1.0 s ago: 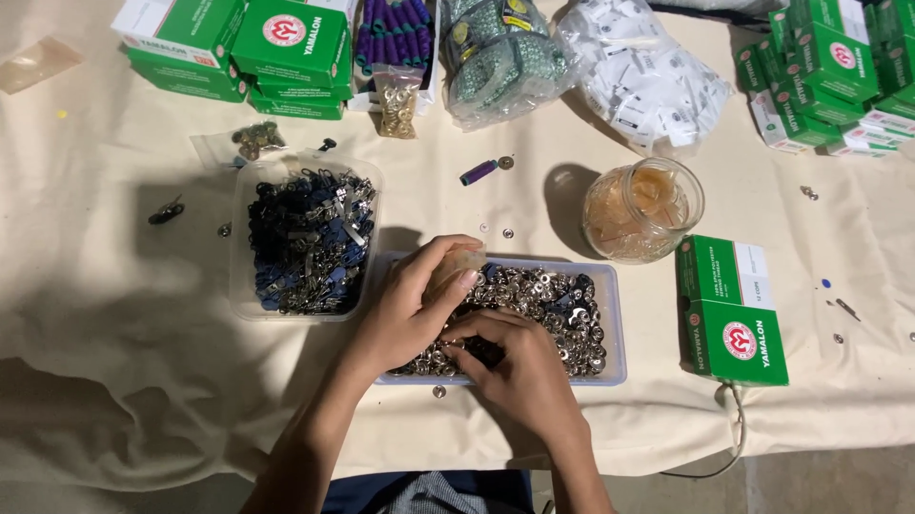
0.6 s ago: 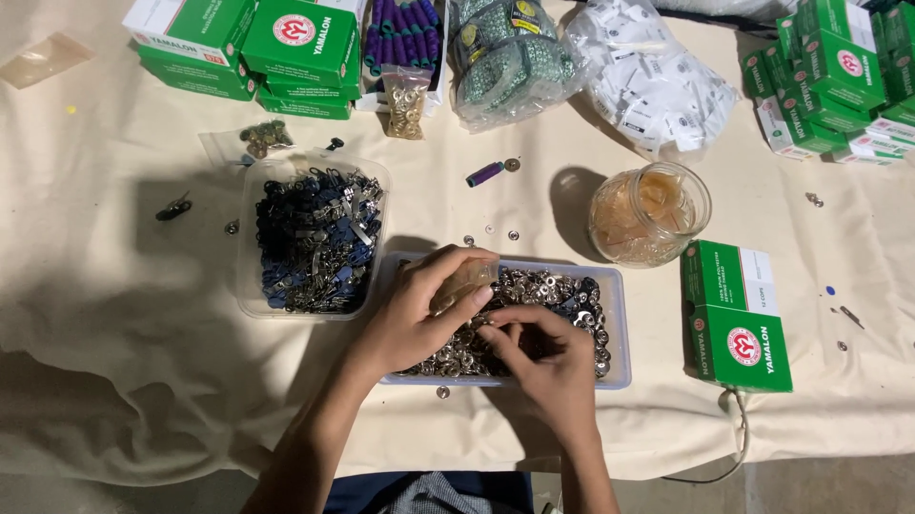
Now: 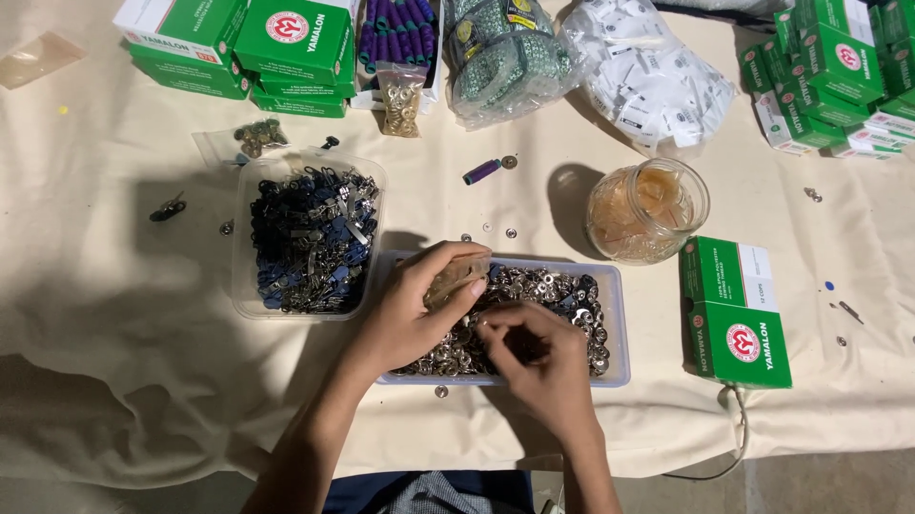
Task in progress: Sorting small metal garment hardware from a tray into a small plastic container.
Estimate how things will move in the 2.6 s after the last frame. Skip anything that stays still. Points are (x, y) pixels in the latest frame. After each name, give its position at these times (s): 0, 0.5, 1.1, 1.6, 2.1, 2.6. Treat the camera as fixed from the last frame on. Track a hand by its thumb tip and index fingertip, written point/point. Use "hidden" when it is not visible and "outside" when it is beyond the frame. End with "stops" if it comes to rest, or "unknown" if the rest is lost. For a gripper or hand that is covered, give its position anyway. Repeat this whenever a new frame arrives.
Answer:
small clear plastic pouch: (457, 278) (459, 279) (460, 281) (469, 305) stops
left hand: (481, 284)/(487, 257) (480, 285)/(485, 259) (483, 288)/(488, 262) (488, 321)/(505, 290) (485, 315)/(500, 287) (495, 322)/(511, 288)
right hand: (480, 329)/(479, 323) (462, 365)/(452, 351) (464, 346)/(458, 335) (508, 319)/(501, 312) (499, 323)/(490, 306) (527, 313)/(533, 294)

